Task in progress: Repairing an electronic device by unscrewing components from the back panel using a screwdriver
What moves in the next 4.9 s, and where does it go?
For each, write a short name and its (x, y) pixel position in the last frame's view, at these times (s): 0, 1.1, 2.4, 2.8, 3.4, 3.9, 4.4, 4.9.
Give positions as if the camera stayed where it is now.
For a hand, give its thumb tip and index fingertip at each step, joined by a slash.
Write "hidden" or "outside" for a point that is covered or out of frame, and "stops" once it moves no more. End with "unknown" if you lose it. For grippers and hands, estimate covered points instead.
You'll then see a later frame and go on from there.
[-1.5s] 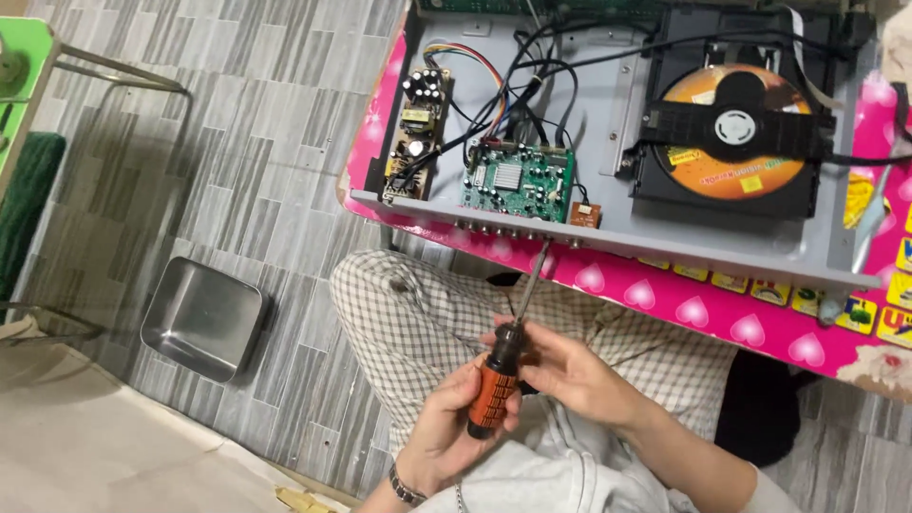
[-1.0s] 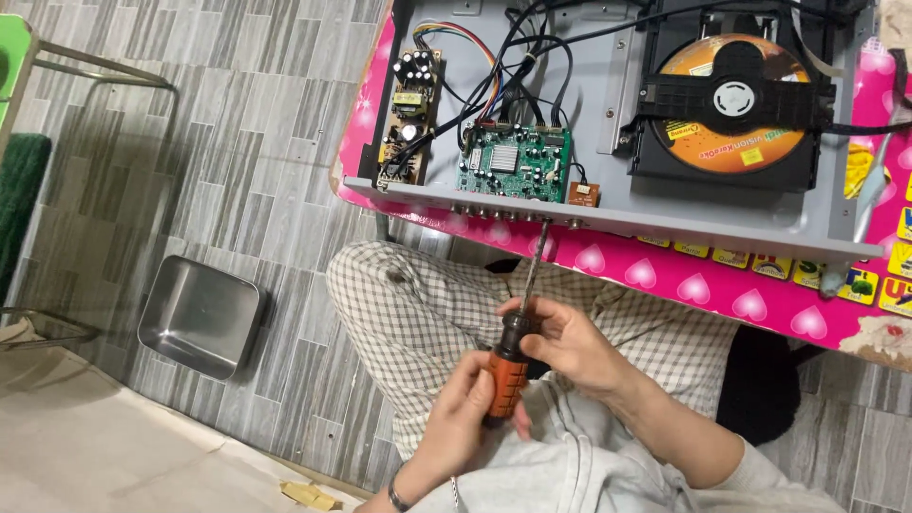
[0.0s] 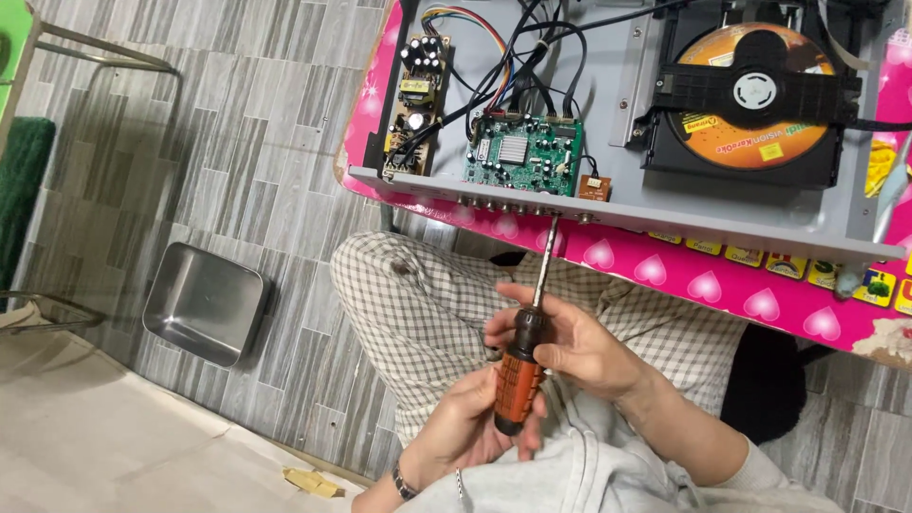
orange and black screwdriver: (529, 332) (520, 322) (510, 328) (505, 325) (506, 322) (507, 325) (506, 330) (499, 338)
left hand: (496, 377)/(533, 378) (488, 364)/(503, 354) (518, 400)/(494, 348) (489, 371)/(488, 345) (463, 346)/(499, 342) (501, 373)/(494, 349) (471, 351)/(508, 360) (465, 359)/(496, 361)
right hand: (534, 360)/(501, 288) (516, 360)/(504, 289) (516, 343)/(512, 287) (521, 337)/(511, 280) (522, 336)/(512, 272) (555, 272)/(536, 249) (573, 238)/(541, 235) (574, 226)/(550, 221)

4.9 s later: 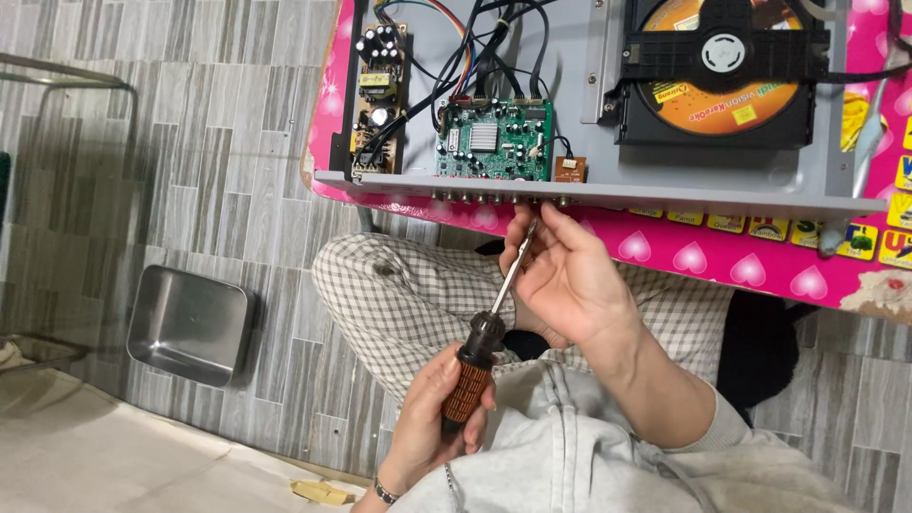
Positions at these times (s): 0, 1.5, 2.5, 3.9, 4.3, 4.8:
orange and black screwdriver: (486, 332) (467, 342) (501, 320) stops
left hand: (453, 358)/(486, 355) (435, 375)/(457, 372) (500, 366)/(490, 347) (498, 363)/(486, 346) stops
right hand: (550, 209)/(526, 207) (547, 205)/(541, 201) (528, 268)/(517, 235) stops

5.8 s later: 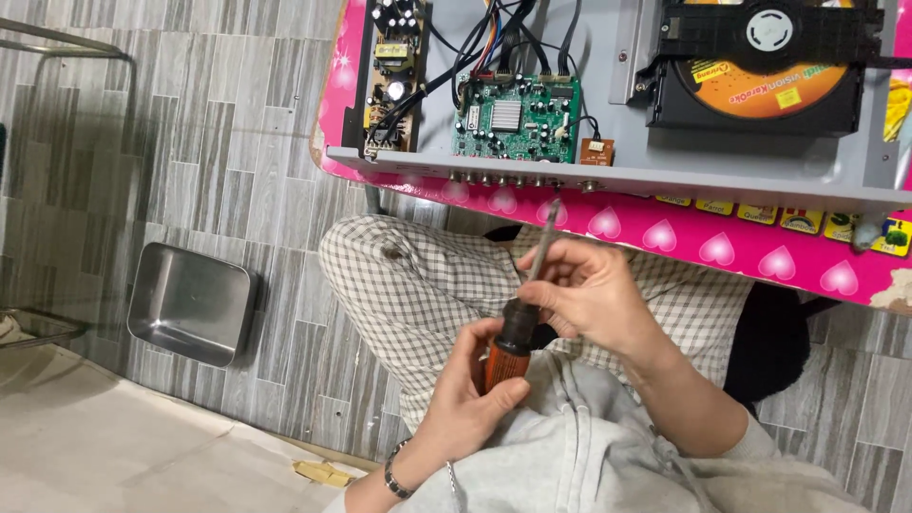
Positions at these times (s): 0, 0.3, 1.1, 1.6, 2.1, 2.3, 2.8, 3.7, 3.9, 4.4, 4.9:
orange and black screwdriver: (520, 318) (525, 316) (531, 312) (534, 311) (532, 309) (532, 310) (536, 307) (514, 299) (515, 303) (521, 331) (510, 321)
left hand: (529, 386)/(508, 329) (522, 372)/(515, 340) (530, 366)/(524, 337) (529, 370)/(536, 343) (521, 369)/(522, 338) (498, 353)/(525, 341) (505, 366)/(507, 328) (492, 351)/(501, 342) (492, 356)/(498, 349) (490, 383)/(495, 362) (480, 386)/(487, 343)
right hand: (524, 295)/(523, 266) (538, 273)/(525, 257) (545, 262)/(531, 249) (542, 279)/(525, 253) (545, 277)/(520, 244) (562, 328)/(513, 226) (529, 317)/(523, 251) (576, 193)/(548, 194) (575, 193)/(550, 191) (639, 220)/(618, 205) outside

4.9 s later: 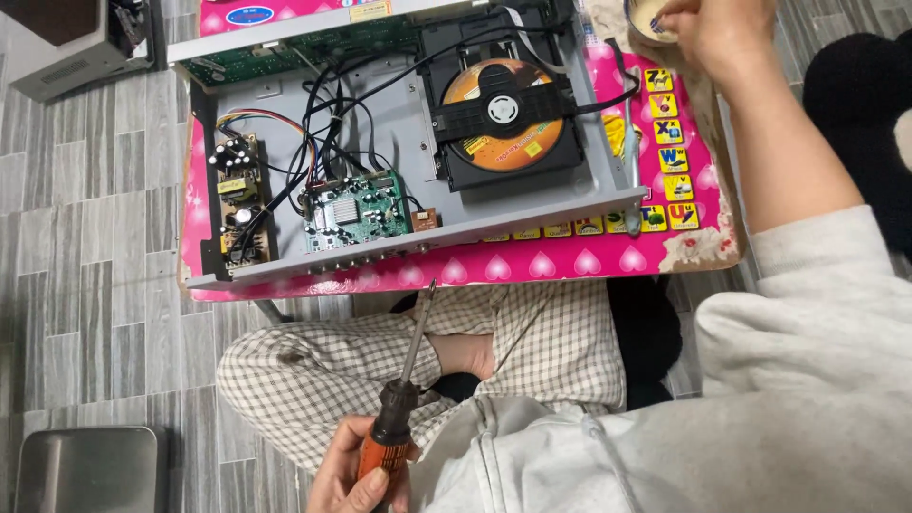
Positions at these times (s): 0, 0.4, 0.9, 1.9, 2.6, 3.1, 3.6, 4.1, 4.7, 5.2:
orange and black screwdriver: (398, 402) (399, 400) (413, 382) (391, 378) (398, 377) (398, 374) (396, 372) (398, 370) (383, 376) (400, 377)
left hand: (381, 475)/(384, 430) (398, 459)/(393, 407) (427, 442)/(414, 399) (410, 418)/(370, 390) (386, 406)/(399, 406) (429, 414)/(399, 390) (396, 387)/(408, 396) (418, 388)/(409, 387) (402, 412)/(376, 389) (382, 401)/(418, 391)
right hand: (670, 19)/(673, 13) (649, 56)/(641, 71) (406, 333)/(389, 315) (396, 322)/(373, 308) (393, 324)/(373, 319) (399, 266)/(375, 248) (399, 262)/(369, 250) (395, 261)/(370, 250) (404, 257)/(380, 248) (409, 279)/(393, 266)

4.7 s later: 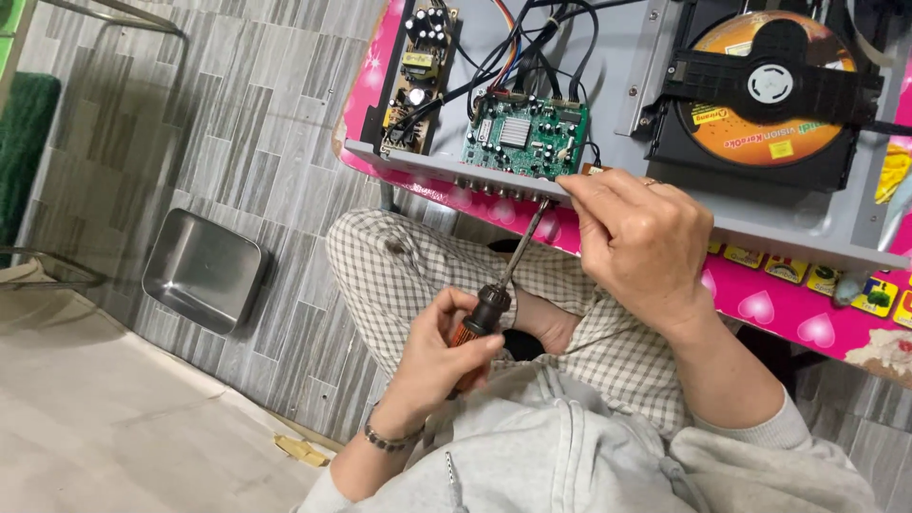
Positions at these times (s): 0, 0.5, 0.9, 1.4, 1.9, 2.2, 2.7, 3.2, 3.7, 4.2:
orange and black screwdriver: (490, 304) (502, 311) (504, 312) (503, 306) (510, 308) (505, 311) (500, 306) (500, 309) (506, 312) (509, 310)
left hand: (495, 346)/(477, 311) (476, 324)/(514, 333) (464, 303)/(496, 319) (480, 333)/(502, 328) (502, 378)/(502, 328) (472, 346)/(517, 355) (485, 347)/(495, 339) (507, 393)/(464, 330) (514, 380)/(481, 334) (498, 361)/(498, 353)
right hand: (585, 199)/(566, 177) (580, 225)/(576, 204) (516, 311)/(500, 286) (511, 321)/(498, 277) (508, 320)/(502, 282) (512, 326)/(496, 268) (504, 320)/(490, 282) (511, 321)/(504, 285) (499, 329)/(502, 284) (510, 323)/(501, 283)

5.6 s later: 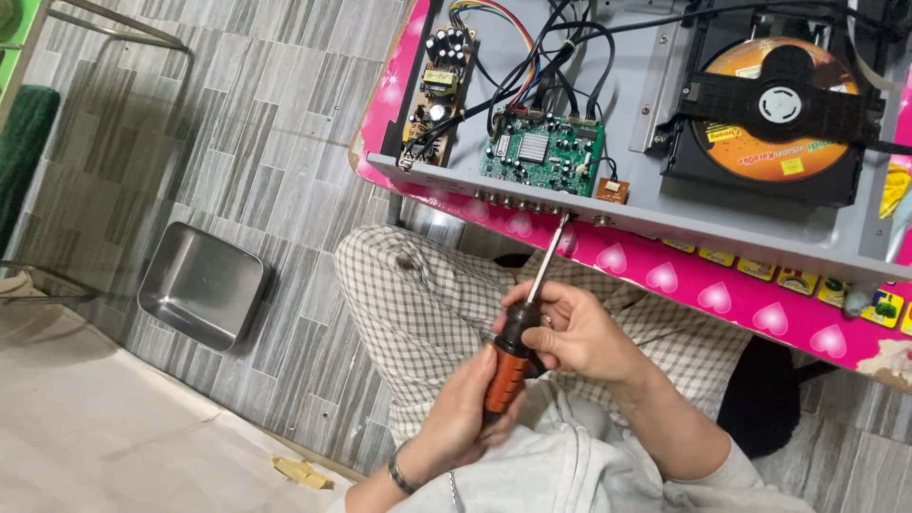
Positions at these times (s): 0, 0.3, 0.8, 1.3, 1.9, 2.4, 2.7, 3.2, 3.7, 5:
orange and black screwdriver: (522, 323) (522, 327) (515, 323) (520, 310) (512, 317) (514, 324) (521, 325) (512, 312) (505, 306) (512, 309)
left hand: (487, 345)/(515, 374) (500, 350)/(531, 362) (476, 330)/(526, 364) (510, 348)/(504, 331) (482, 332)/(524, 364) (474, 334)/(520, 357) (500, 353)/(513, 353) (480, 325)/(525, 324) (473, 327)/(487, 318) (513, 364)/(495, 338)
right hand: (524, 340)/(508, 300) (524, 345)/(497, 293) (517, 341)/(501, 297) (524, 327)/(514, 291) (520, 336)/(496, 275) (520, 337)/(509, 283) (508, 350)/(504, 272) (517, 340)/(501, 264) (517, 319)/(499, 248) (522, 291)/(517, 258)

